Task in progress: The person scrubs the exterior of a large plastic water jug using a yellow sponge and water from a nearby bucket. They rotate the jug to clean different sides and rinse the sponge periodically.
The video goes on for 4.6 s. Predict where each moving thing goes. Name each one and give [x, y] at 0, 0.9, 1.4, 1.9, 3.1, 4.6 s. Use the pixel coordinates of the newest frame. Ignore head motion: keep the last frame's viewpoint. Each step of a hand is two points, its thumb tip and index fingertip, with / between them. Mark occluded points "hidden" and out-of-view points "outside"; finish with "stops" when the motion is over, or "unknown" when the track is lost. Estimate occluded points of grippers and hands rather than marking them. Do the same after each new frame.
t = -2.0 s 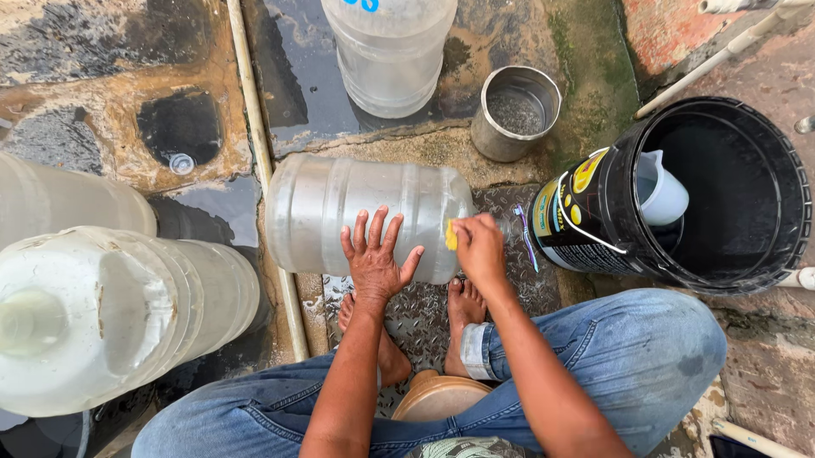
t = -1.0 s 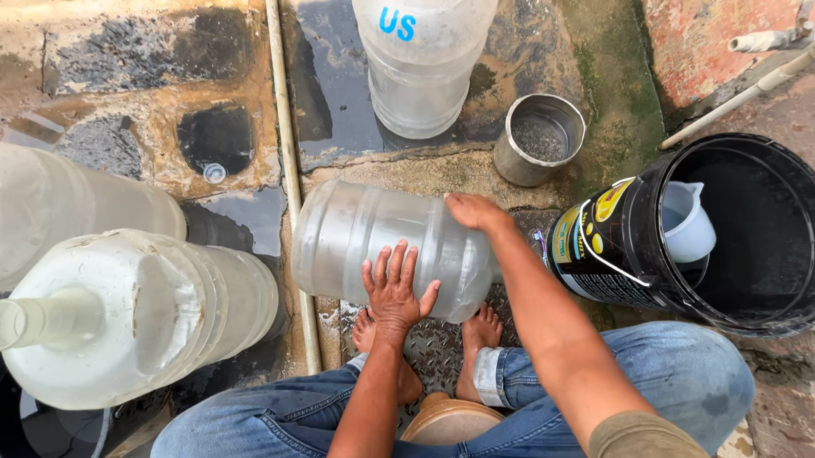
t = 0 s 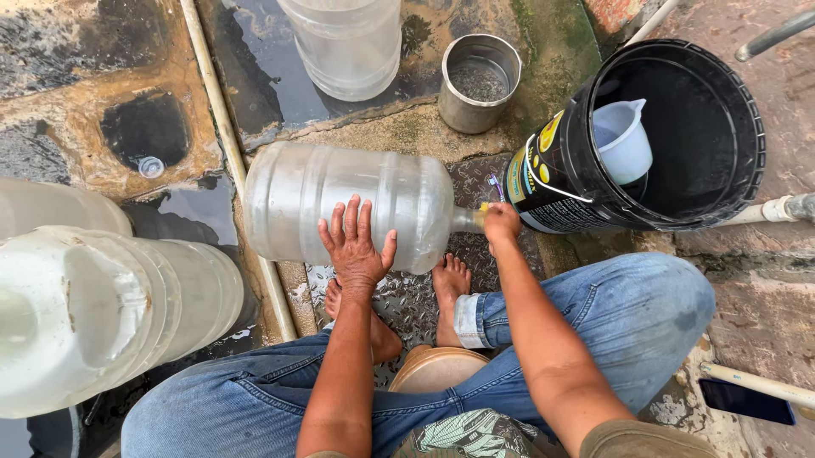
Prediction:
large clear plastic water jug: [350, 206] [357, 195] [352, 184] [357, 176] [359, 183] [372, 175]
yellow sponge: [483, 212] [334, 139] [338, 126] [341, 114] [370, 146] [369, 123]
left hand: [391, 232]/[366, 202] [381, 174]/[328, 116] [369, 160]/[322, 113] [374, 164]/[325, 116] [371, 172]/[369, 110] [411, 164]/[358, 78]
right hand: [490, 209]/[490, 207] [340, 137]/[334, 99] [381, 139]/[357, 135] [361, 110]/[345, 102] [410, 166]/[382, 146] [374, 132]/[380, 128]

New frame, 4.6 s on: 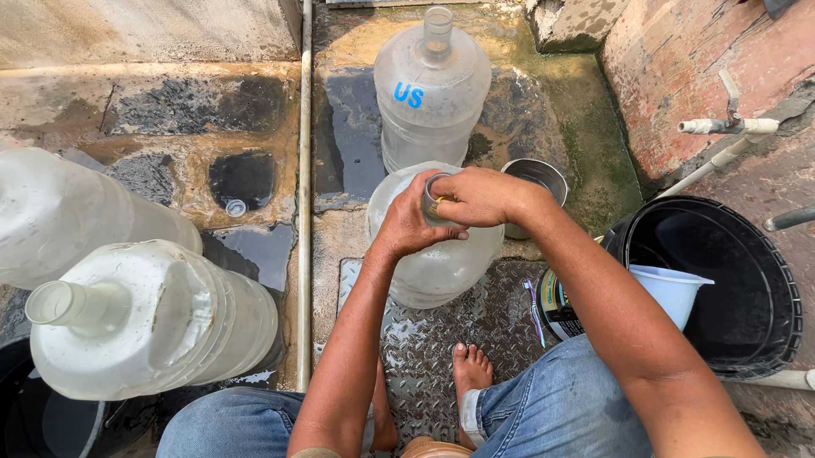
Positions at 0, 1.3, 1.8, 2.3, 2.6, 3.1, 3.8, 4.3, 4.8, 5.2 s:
large clear plastic water jug: [433, 242] [443, 239] [436, 237] [429, 223] [426, 220] [428, 212] [436, 208] [423, 197] [441, 203] [428, 206]
yellow sponge: [441, 201] hidden hidden hidden [462, 168] [442, 252] [446, 232] [416, 180] [412, 165] [421, 137]
light blue plastic scoop mug: [667, 295] [667, 295] [667, 295] [667, 295] [667, 295] [667, 295] [667, 295] [667, 295] [650, 318] [713, 253]
left hand: [467, 240]/[438, 167] [453, 241]/[411, 165] [455, 231]/[461, 183] [449, 215]/[435, 172] [440, 210]/[427, 164] [441, 199]/[430, 156] [433, 197]/[415, 152] [414, 180]/[415, 171] [431, 168]/[411, 150] [462, 155]/[425, 127]
right hand: [444, 209]/[448, 207] [471, 237]/[456, 220] [470, 229]/[463, 221] [455, 211]/[434, 204] [477, 177]/[471, 166] [428, 280]/[436, 248] [455, 252]/[446, 238] [600, 230]/[601, 213] [624, 297]/[619, 284] [705, 289]/[739, 277]

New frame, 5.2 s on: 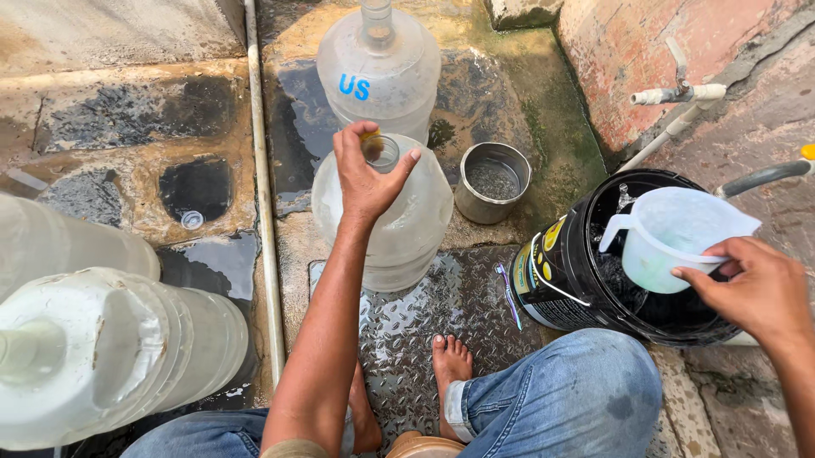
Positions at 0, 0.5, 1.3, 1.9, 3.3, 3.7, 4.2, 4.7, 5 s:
large clear plastic water jug: [385, 212] [413, 213] [390, 223] [374, 221] [341, 257] [339, 265] [349, 269] [385, 238] [402, 242]
yellow sponge: [371, 140] [362, 153] [350, 172] [404, 213] [428, 231] hidden hidden hidden [455, 220]
light blue plastic scoop mug: [681, 238] [586, 132] [632, 281] stops
left hand: [416, 156]/[374, 129] [478, 168]/[457, 132] [351, 178]/[351, 166] [386, 164]/[379, 147] [243, 263]/[214, 248] [237, 276]/[211, 264] [256, 273]/[226, 254] [412, 206]/[387, 186] [435, 234]/[425, 206]
right hand: [676, 273]/[709, 259] [617, 198]/[626, 155] [595, 257]/[606, 214] [418, 211]/[423, 184] [423, 224]/[426, 210] [416, 219]/[418, 206] [435, 221]/[438, 213] [405, 232]/[411, 197] [447, 220]/[466, 191]

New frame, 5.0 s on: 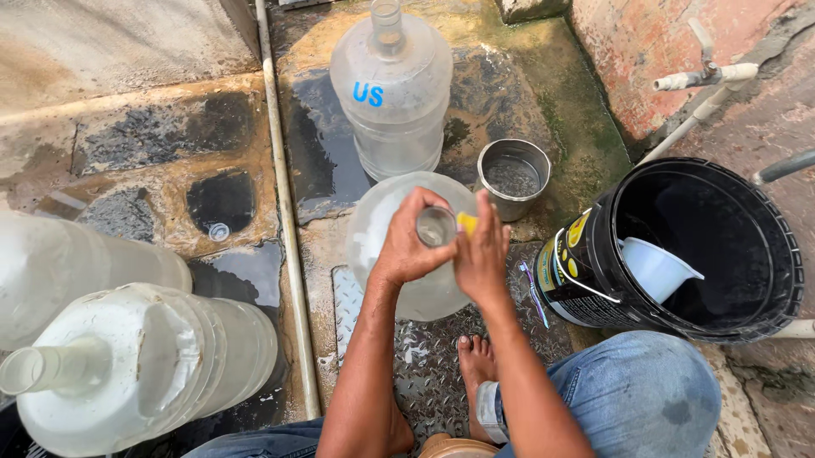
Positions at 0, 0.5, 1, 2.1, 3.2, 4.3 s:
large clear plastic water jug: [415, 248] [363, 263] [366, 254] [361, 227] [400, 101] [367, 124]
yellow sponge: [467, 223] [455, 248] [471, 271] hidden hidden hidden
left hand: [448, 239]/[436, 212] [308, 256]/[279, 249] [313, 249]/[283, 239] [218, 254]/[186, 241] [444, 254]/[429, 231] [433, 243]/[418, 227]
right hand: [459, 223]/[477, 192] [455, 250]/[454, 238] [473, 267]/[463, 266] [519, 203]/[491, 197] [431, 239]/[417, 233] [423, 239]/[410, 233]

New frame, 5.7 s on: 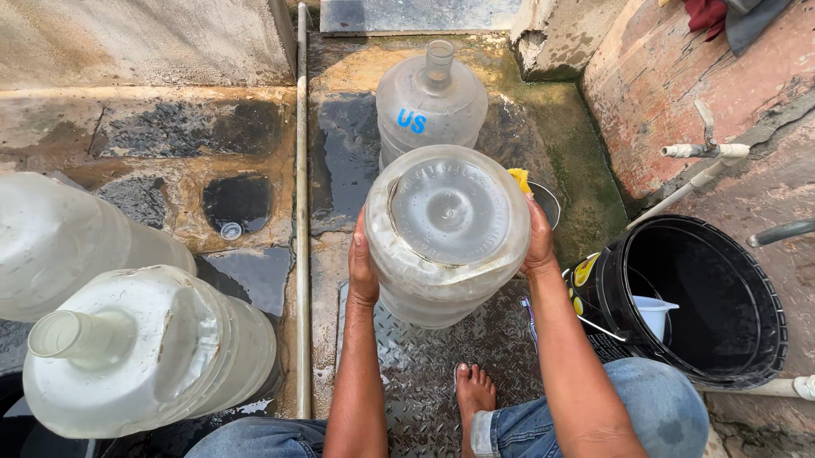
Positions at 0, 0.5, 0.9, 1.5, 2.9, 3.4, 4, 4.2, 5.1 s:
yellow sponge: [520, 179] [491, 163] [372, 216] [423, 163] [418, 172] [439, 158] [484, 149] [469, 147] [471, 160]
left hand: [357, 235]/[369, 203] [385, 231]/[362, 195] [401, 227]/[358, 193] [399, 233]/[355, 199] [407, 236]/[367, 199] [412, 237]/[374, 197] [410, 237]/[369, 201] [411, 239]/[371, 205] [428, 219]/[395, 174]
right hand: [530, 197]/[500, 189] [500, 175]/[491, 159] [393, 241]/[378, 198] [423, 211]/[426, 169] [412, 228]/[411, 175] [428, 211]/[434, 167] [476, 188]/[488, 158] [436, 200]/[449, 157] [459, 200]/[459, 173]

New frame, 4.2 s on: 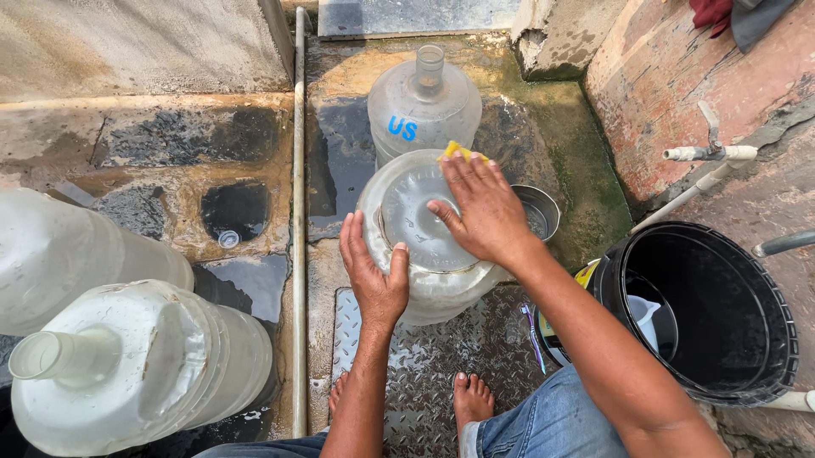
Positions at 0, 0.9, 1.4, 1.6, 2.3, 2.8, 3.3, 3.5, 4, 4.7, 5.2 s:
large clear plastic water jug: [436, 238] [445, 237] [442, 237] [437, 238] [454, 247] [453, 244] [459, 244] [457, 235] [459, 229] [464, 233] [449, 233]
yellow sponge: [460, 153] [462, 166] [454, 164] [481, 183] [478, 177] [426, 193] [420, 209] [487, 172] [482, 172] [491, 159] [489, 164]
left hand: [401, 248]/[359, 213] [418, 226]/[384, 181] [404, 228]/[362, 192] [401, 231]/[360, 197] [409, 222]/[394, 182] [409, 232]/[379, 201] [419, 228]/[392, 187] [416, 229]/[393, 185] [415, 229]/[399, 188] [421, 237]/[402, 198] [416, 245]/[391, 211]
right hand: [426, 208]/[440, 162] [449, 208]/[451, 178] [441, 201]/[443, 180] [472, 209]/[474, 195] [473, 201]/[476, 181] [421, 243]/[420, 198] [427, 245]/[418, 210] [462, 221]/[467, 182] [472, 214]/[468, 185] [471, 198]/[479, 166] [469, 206]/[481, 170]

